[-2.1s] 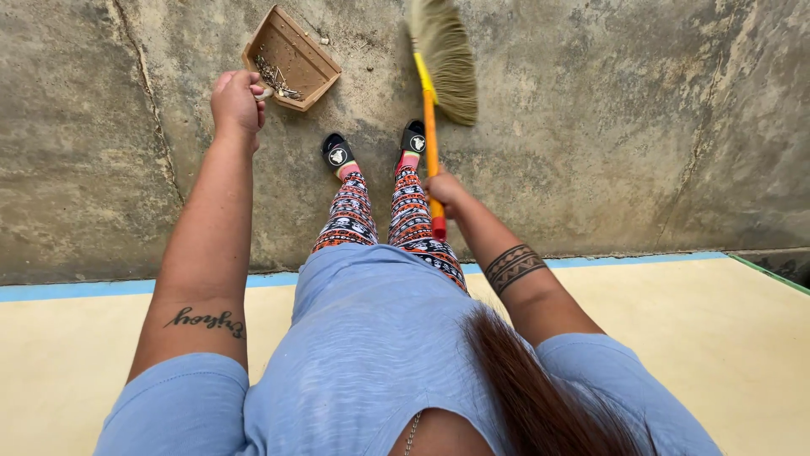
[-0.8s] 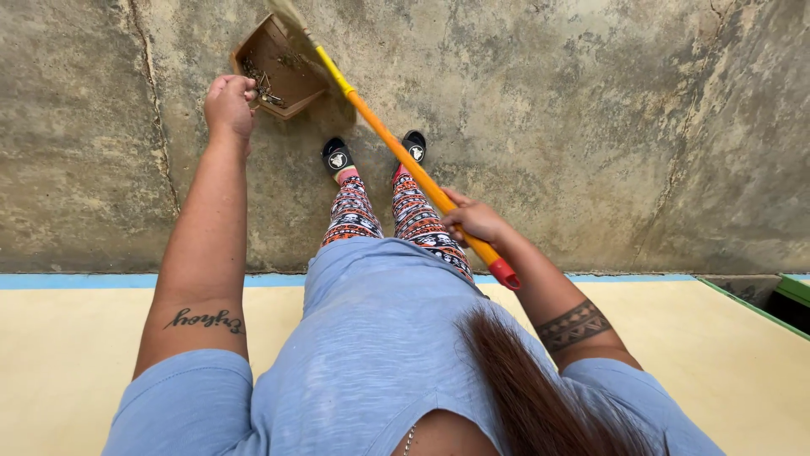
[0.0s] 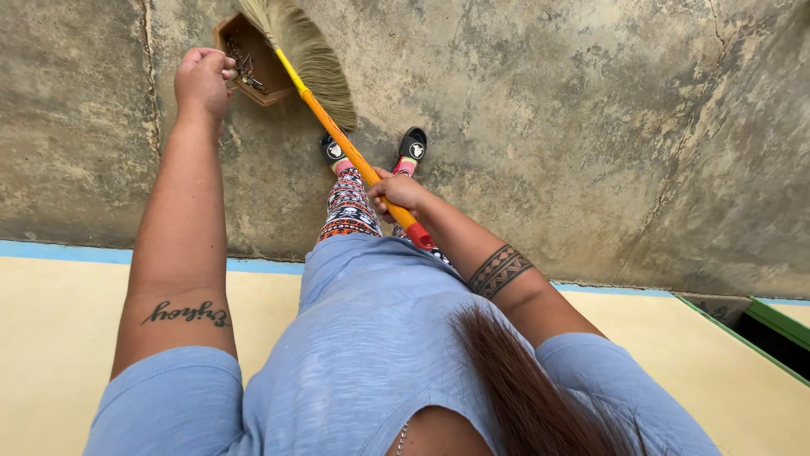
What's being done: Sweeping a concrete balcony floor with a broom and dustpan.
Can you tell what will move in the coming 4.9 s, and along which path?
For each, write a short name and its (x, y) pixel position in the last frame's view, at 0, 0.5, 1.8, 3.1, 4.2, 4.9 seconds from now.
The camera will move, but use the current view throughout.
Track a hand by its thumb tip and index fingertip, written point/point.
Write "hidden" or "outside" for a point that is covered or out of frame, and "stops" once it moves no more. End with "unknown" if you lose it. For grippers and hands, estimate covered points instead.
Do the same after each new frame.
grass broom with orange handle: (308, 96) (507, 51) (606, 166) outside outside outside
brown dustpan with long white handle: (251, 68) (241, 67) (245, 54) outside outside outside
left hand: (223, 62)/(224, 58) (169, 93)/(172, 85) (202, 129)/(196, 140) outside outside outside
right hand: (368, 193)/(368, 167) (524, 177)/(531, 146) (572, 202)/(574, 205) outside outside outside

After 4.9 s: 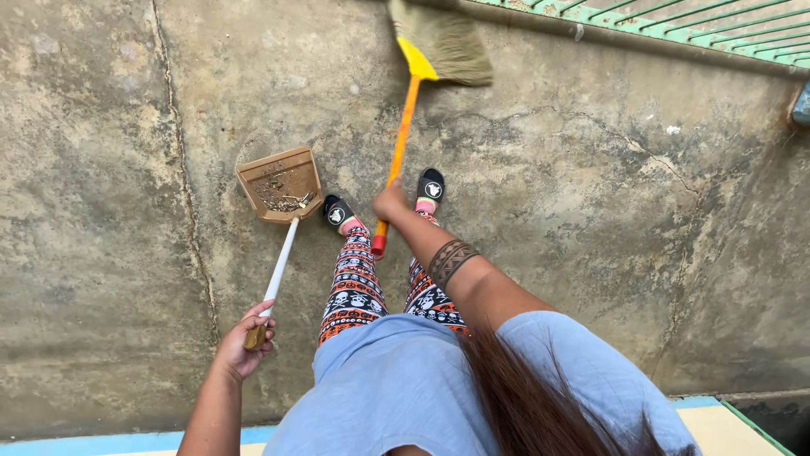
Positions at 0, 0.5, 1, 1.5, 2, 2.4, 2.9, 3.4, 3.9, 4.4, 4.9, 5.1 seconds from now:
grass broom with orange handle: (413, 91) (306, 106) (623, 133) outside outside outside outside outside outside outside outside outside
brown dustpan with long white handle: (283, 198) (267, 202) (323, 167) (381, 81) outside outside (410, 17) (429, 1) (428, 19) (415, 12) (402, 1) (399, 9)
left hand: (264, 319)/(272, 302) (261, 293)/(269, 278) (304, 234)/(310, 225) (342, 152)/(347, 146) (337, 106)/(339, 101) (354, 106)/(355, 98) (397, 123)/(393, 115) (420, 115)/(415, 105) (420, 132)/(414, 122) (407, 129)/(403, 118) (391, 117)/(388, 108) (384, 119)/(384, 109)
right hand: (379, 196)/(406, 174) (415, 244)/(406, 213) (658, 265)/(655, 253) (685, 27)/(690, 23) (698, 11)/outside outside outside outside outside outside (770, 16)/outside outside

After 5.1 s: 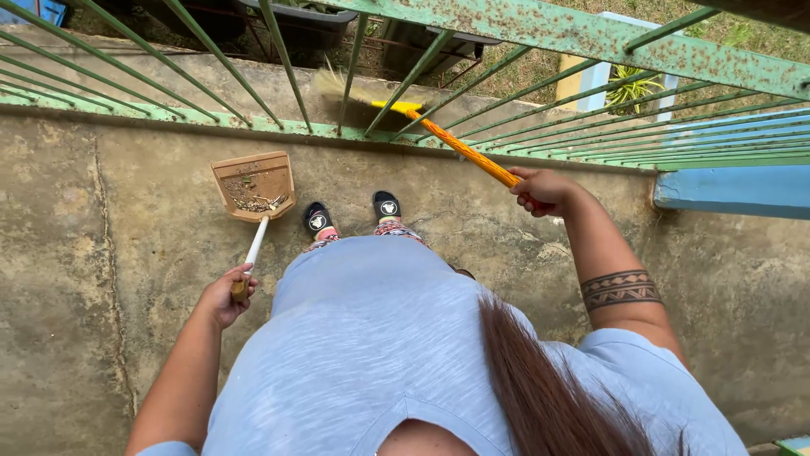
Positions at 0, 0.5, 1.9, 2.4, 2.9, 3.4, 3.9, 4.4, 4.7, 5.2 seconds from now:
grass broom with orange handle: (425, 123) (418, 136) (464, 145) (514, 244) (553, 200) (559, 142) (568, 129) (557, 121) (548, 148) (495, 253)
brown dustpan with long white handle: (257, 196) (247, 203) (291, 209) (326, 206) (345, 207) (364, 196) (388, 190) (394, 198) (382, 217) (336, 266)
left hand: (246, 277)/(251, 265) (238, 286)/(244, 274) (265, 278)/(271, 270) (303, 276)/(305, 266) (315, 268)/(320, 261) (335, 266)/(338, 258) (363, 274)/(362, 263) (372, 289)/(370, 276) (360, 298)/(362, 286) (328, 324)/(331, 310)
right hand: (512, 192)/(505, 169) (500, 220)/(494, 207) (522, 277)/(510, 260) (606, 351)/(602, 348) (614, 319)/(608, 321) (595, 214)/(586, 214) (565, 245)/(563, 229) (547, 234)/(558, 211) (583, 287)/(579, 257) (541, 358)/(548, 330)

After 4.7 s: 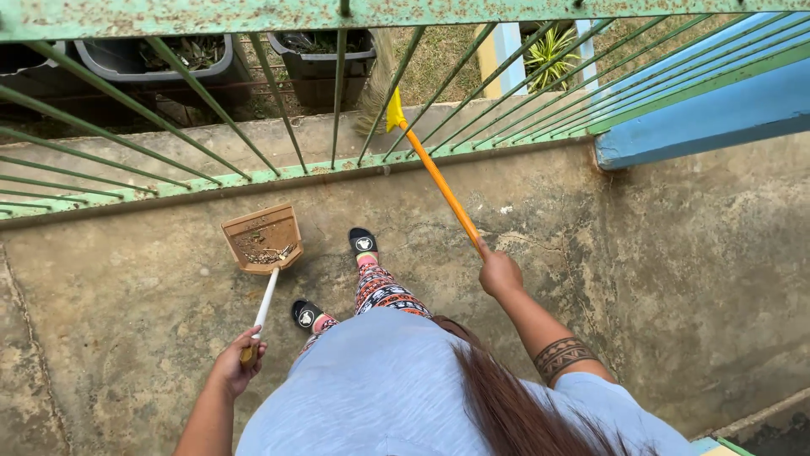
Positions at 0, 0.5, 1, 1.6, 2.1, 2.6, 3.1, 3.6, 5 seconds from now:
grass broom with orange handle: (411, 137) (382, 257) (326, 287) (321, 294) (333, 271) (319, 252) (559, 256) (299, 249) (177, 316)
brown dustpan with long white handle: (266, 248) (228, 311) (202, 339) (207, 361) (215, 364) (220, 374) (213, 377) (183, 389) (138, 454)
left hand: (255, 339)/(259, 326) (230, 375)/(235, 359) (220, 396)/(227, 383) (236, 409)/(242, 394) (252, 424)/(255, 410) (258, 425)/(259, 410) (246, 419)/(249, 408) (217, 454)/(220, 439) outside
right hand: (489, 269)/(479, 239) (458, 358)/(461, 326) (401, 317)/(395, 296) (365, 305)/(373, 298) (385, 290)/(392, 291) (470, 274)/(461, 256) (599, 269)/(604, 262) (367, 258)/(374, 256) (295, 296)/(309, 286)

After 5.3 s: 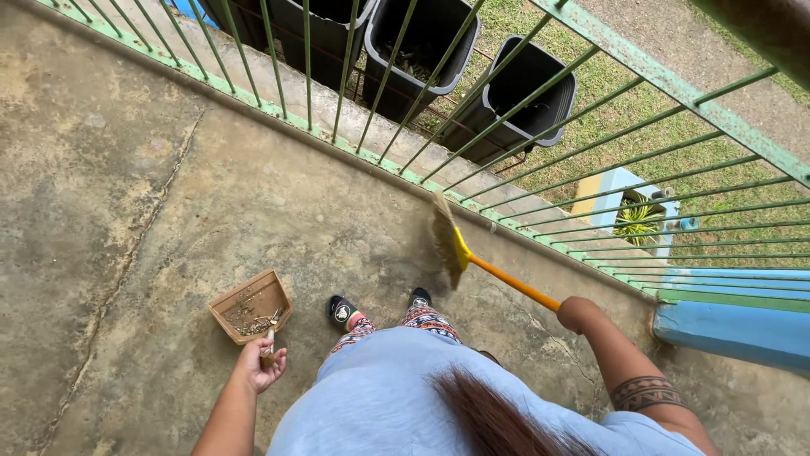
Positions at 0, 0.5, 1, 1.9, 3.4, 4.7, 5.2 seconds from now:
grass broom with orange handle: (477, 261) (359, 252) (432, 241) (400, 203) (446, 255) (235, 170) (270, 143)
brown dustpan with long white handle: (254, 314) (257, 314) (259, 294) (263, 275) (254, 281) (245, 295) (243, 296)
left hand: (271, 340)/(279, 349) (265, 353)/(276, 356) (264, 359)/(271, 359) (279, 356)/(263, 347) (263, 352)/(252, 344) (290, 355)/(300, 353) (316, 358)/(324, 354)
right hand: (562, 313)/(569, 322) (427, 284)/(429, 288) (535, 331)/(542, 325) (393, 235)/(395, 240) (441, 276)/(445, 276) (272, 230)/(276, 230) (321, 210)/(323, 207)

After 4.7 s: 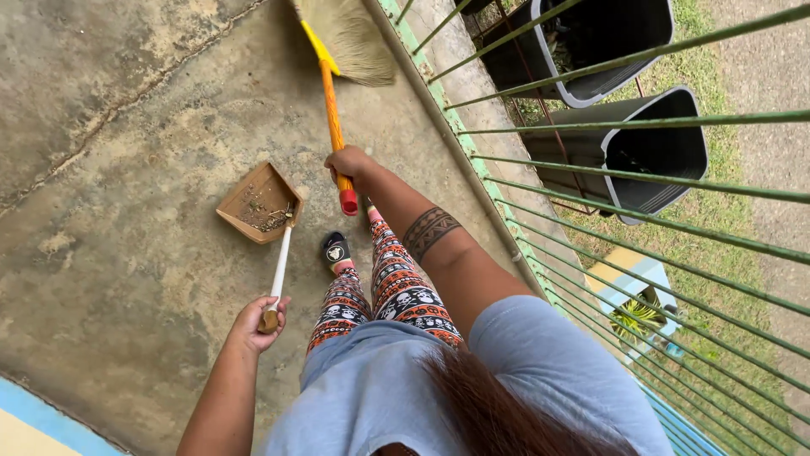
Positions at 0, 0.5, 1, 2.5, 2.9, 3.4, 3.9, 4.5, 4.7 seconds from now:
grass broom with orange handle: (327, 76) (384, 76) (223, 71) (298, 185) (241, 129) (231, 353) (144, 201) outside (153, 417)
brown dustpan with long white handle: (265, 210) (261, 211) (228, 249) (127, 277) (91, 273) (123, 413) outside outside outside
left hand: (276, 297)/(286, 297) (299, 315)/(308, 314) (298, 343)/(300, 343) (218, 392)/(222, 392) (212, 388)/(217, 383) (193, 438)/(192, 427) outside outside outside
right hand: (327, 166)/(331, 167) (390, 185)/(395, 180) (336, 152)/(344, 148) (393, 217)/(408, 220) (314, 181)/(323, 172) (323, 292)/(330, 290) (221, 185)/(221, 172) (202, 418)/(208, 401) (185, 369)/(191, 364)

